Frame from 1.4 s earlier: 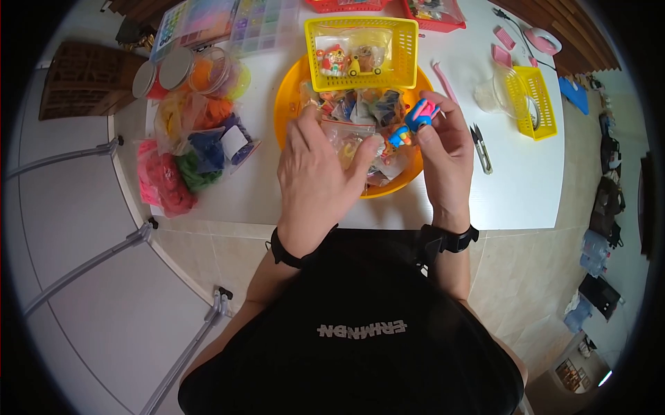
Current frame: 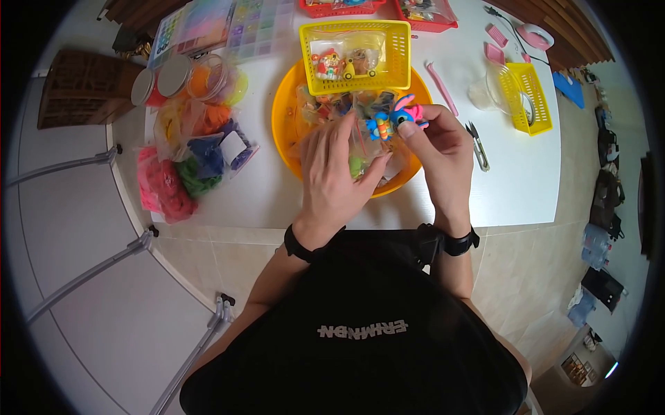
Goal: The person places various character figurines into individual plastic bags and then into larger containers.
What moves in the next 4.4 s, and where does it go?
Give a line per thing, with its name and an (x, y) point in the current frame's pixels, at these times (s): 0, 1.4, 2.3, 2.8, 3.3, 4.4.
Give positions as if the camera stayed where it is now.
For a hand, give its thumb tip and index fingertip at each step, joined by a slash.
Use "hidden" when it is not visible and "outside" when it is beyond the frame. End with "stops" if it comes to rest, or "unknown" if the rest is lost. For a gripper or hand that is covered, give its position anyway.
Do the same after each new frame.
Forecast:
blue Stitch figurine with pink ears: (395, 119) (354, 162) (355, 158) (349, 157) (342, 162) (348, 179)
small clear zip bag (Stitch's bag): (364, 143) (356, 160) (363, 153) (355, 151) (356, 158) (357, 170)
left hand: (383, 156)/(350, 111) (371, 163)/(354, 120) (374, 173)/(365, 136) (370, 170)/(359, 138) (366, 169)/(355, 138) (331, 154)/(330, 143)
right hand: (400, 125)/(403, 114) (364, 156)/(367, 150) (387, 149)/(389, 127) (392, 145)/(390, 126) (381, 175)/(386, 152) (384, 148)/(387, 123)

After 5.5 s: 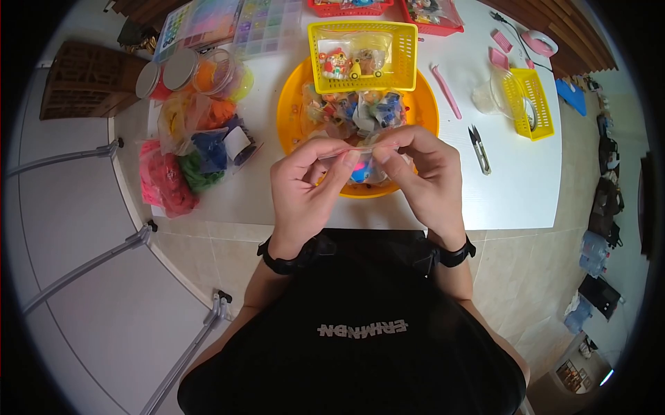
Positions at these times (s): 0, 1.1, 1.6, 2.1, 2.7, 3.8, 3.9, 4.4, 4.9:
blue Stitch figurine with pink ears: (359, 171) (363, 175) (367, 171) (356, 158) (382, 60) (382, 55) stops
small clear zip bag (Stitch's bag): (364, 166) (363, 169) (367, 166) (357, 153) (382, 51) (389, 55) stops
red and yellow tiger figurine: hidden hidden hidden hidden (387, 150) (387, 150) (387, 150) (383, 153) (379, 134)
small clear zip bag (tiger's bag): hidden hidden hidden hidden (388, 154) (388, 154) (388, 154) (386, 146) (382, 115)
left hand: (351, 156)/(350, 148) (354, 161)/(352, 155) (347, 157)/(350, 142) (326, 142)/(326, 121) (288, 143)/(295, 137) (372, 163)/(366, 140) (377, 158)/(368, 133) (384, 166)/(368, 147) (384, 160)/(362, 132)
right hand: (378, 154)/(376, 147) (376, 157)/(371, 151) (385, 154)/(382, 147) (372, 137)/(370, 131) (396, 42)/(404, 36) (414, 134)/(425, 131) (411, 138)/(422, 135) (405, 135)/(413, 127) (402, 89)/(393, 73)

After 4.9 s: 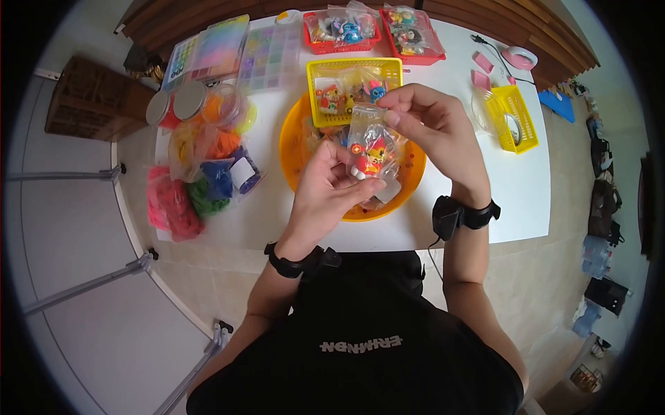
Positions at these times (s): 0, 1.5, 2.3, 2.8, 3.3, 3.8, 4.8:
red and yellow tiger figurine: (370, 160) (356, 145) (351, 149) (346, 154) (345, 154) (342, 166) (347, 145)
small clear zip bag (tiger's bag): (372, 143) (355, 134) (353, 138) (350, 147) (350, 140) (345, 149) (354, 129)
left hand: (376, 182)/(356, 159) (356, 172)/(375, 126) (335, 127)/(353, 96) (336, 130)/(338, 112) (333, 124)/(335, 115) (341, 136)/(340, 119) (358, 159)/(367, 120)
right hand: (388, 119)/(381, 106) (371, 97)/(372, 93) (370, 100)/(367, 95) (359, 112)/(360, 107) (361, 114)/(364, 108) (357, 119)/(359, 112) (390, 115)/(377, 110)

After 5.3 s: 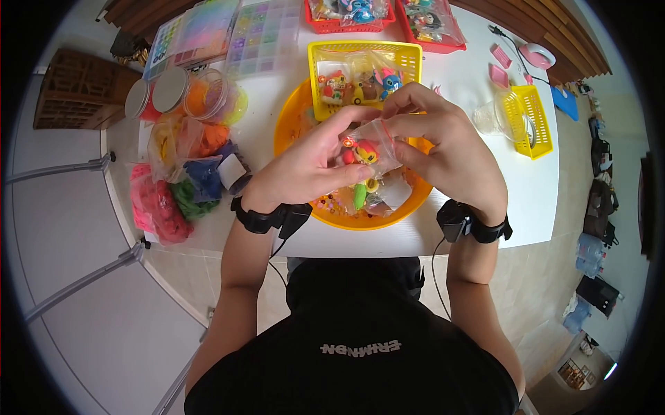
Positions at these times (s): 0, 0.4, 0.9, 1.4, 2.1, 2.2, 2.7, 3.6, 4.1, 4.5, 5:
red and yellow tiger figurine: (359, 155) (359, 153) (366, 148) (373, 146) (382, 131) (375, 139) (390, 144) (409, 151) (370, 177) stops
small clear zip bag (tiger's bag): (372, 145) (373, 145) (375, 142) (378, 140) (381, 131) (372, 139) (363, 155) (352, 172) hidden hidden hidden
left hand: (371, 172)/(380, 115) (370, 169)/(378, 105) (376, 175)/(372, 110) (348, 168)/(350, 149) (358, 181)/(354, 161) (365, 172)/(361, 155) (345, 189)/(339, 169) (338, 179)/(329, 164) (372, 209)/(351, 152) (375, 201)/(344, 145) (377, 206)/(347, 159)
right hand: (399, 146)/(385, 133) (392, 147)/(381, 130) (404, 136)/(399, 123) (409, 132)/(404, 122) (419, 119)/(412, 111) (409, 126)/(403, 119) (420, 132)/(418, 127) (439, 138)/(429, 134) (392, 168)/(387, 137) (382, 197)/(397, 142) (385, 196)/(396, 157)

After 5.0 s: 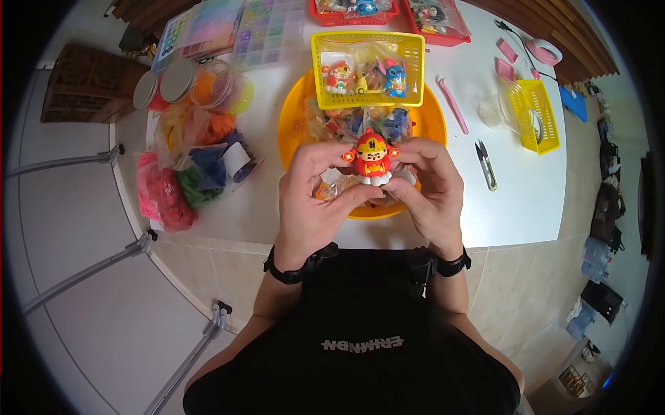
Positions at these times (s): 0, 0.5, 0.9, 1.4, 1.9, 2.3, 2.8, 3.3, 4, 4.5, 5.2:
left hand: (377, 192)/(347, 144) (375, 192)/(342, 143) (372, 192)/(329, 155) (372, 191)/(332, 153) (367, 190)/(333, 154) (377, 190)/(332, 140) (376, 190)/(348, 137) (376, 190)/(347, 137) (378, 199)/(366, 146) (372, 192)/(354, 144) (359, 181)/(342, 134)
right hand: (385, 182)/(396, 143) (382, 185)/(396, 148) (381, 186)/(399, 160) (382, 185)/(399, 149) (382, 187)/(400, 148) (381, 186)/(402, 140) (383, 186)/(397, 140) (381, 188)/(395, 140) (409, 151)/(400, 169) (406, 154)/(396, 162) (411, 160)/(394, 147)

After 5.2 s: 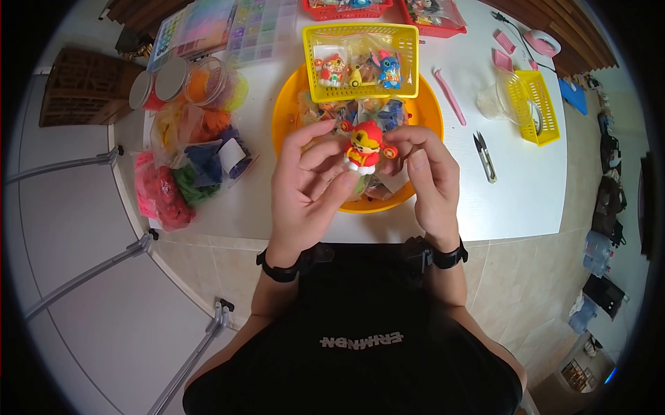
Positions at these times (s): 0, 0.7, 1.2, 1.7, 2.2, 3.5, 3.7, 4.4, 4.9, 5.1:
red and yellow tiger figurine: (365, 147) (362, 164) (359, 152) (362, 155) (358, 153) (361, 164) (363, 166) (371, 169) (375, 167) (377, 172)
left hand: (353, 174)/(333, 126) (335, 175)/(367, 158) (346, 169)/(363, 136) (346, 169)/(362, 137) (345, 172)/(352, 136) (369, 187)/(340, 158) (371, 189)/(342, 159) (382, 193)/(362, 136) (382, 197)/(356, 142) (382, 200)/(358, 148)
right hand: (405, 151)/(388, 138) (379, 144)/(366, 132) (398, 141)/(377, 131) (395, 148)/(378, 134) (398, 143)/(379, 130) (397, 166)/(373, 138) (399, 169)/(371, 142) (403, 164)/(378, 146) (415, 161)/(386, 147) (433, 151)/(386, 146)

